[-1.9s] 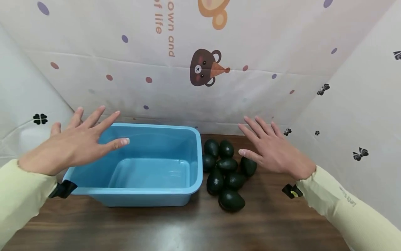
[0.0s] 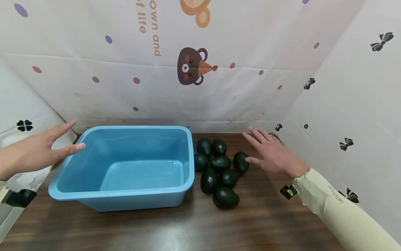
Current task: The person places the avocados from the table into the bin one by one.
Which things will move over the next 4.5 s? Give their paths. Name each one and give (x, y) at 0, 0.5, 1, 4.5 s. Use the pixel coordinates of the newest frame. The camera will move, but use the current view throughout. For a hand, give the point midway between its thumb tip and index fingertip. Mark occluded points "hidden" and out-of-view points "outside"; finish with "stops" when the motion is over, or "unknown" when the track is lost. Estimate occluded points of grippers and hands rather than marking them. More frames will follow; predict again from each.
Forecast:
dark green avocado: (241, 162) (241, 162) (241, 162) (243, 146)
left hand: (73, 132) (69, 139) (71, 149) (73, 153)
right hand: (246, 147) (244, 156) (243, 162) (239, 150)

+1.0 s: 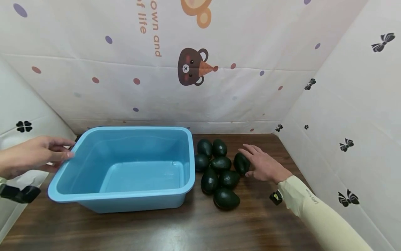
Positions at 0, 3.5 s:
dark green avocado: (242, 163) (244, 147)
right hand: (244, 163) (240, 151)

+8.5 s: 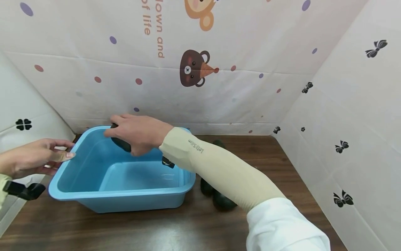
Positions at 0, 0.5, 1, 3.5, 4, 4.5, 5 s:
dark green avocado: (122, 141) (108, 140) (99, 139) (130, 185) stops
right hand: (113, 147) (99, 147) (89, 149) (227, 160) (228, 180) (227, 185) (225, 186)

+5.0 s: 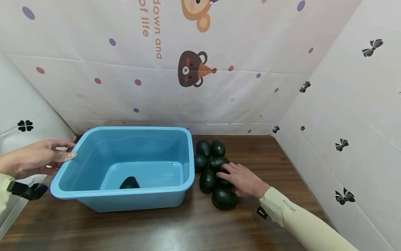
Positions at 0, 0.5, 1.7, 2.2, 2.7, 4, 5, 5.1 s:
dark green avocado: (226, 179) (227, 180) (230, 170) (226, 166) (215, 161) (170, 146) (159, 141) (158, 140)
right hand: (224, 185) (226, 186) (228, 174) (225, 169) (216, 162) (169, 152) (158, 145) (156, 143)

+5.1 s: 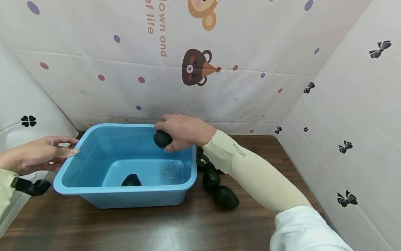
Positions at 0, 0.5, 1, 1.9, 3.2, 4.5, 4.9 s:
dark green avocado: (163, 139) (111, 176) stops
dark green avocado: (226, 197) (226, 197) (226, 197) (225, 197) (228, 187) (197, 167) (181, 162)
right hand: (159, 141) (172, 143) (205, 155) (218, 199) (223, 195) (195, 173) (178, 169)

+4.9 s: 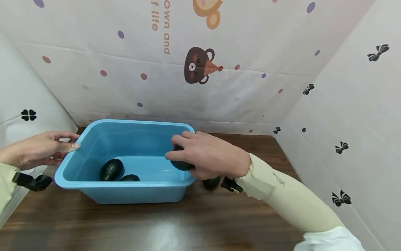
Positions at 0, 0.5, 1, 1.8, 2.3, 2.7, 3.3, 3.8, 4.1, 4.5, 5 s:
dark green avocado: (183, 159) (155, 150) (129, 141) (149, 159) stops
dark green avocado: (211, 182) (211, 182) (211, 182) (211, 182) (211, 182) (210, 177) (209, 177) (216, 172) (220, 167) (215, 156) (190, 146)
right hand: (180, 165) (150, 157) (121, 143) (172, 137) (209, 156) (206, 178) (206, 181) (212, 178) (216, 174) (209, 163) (183, 156)

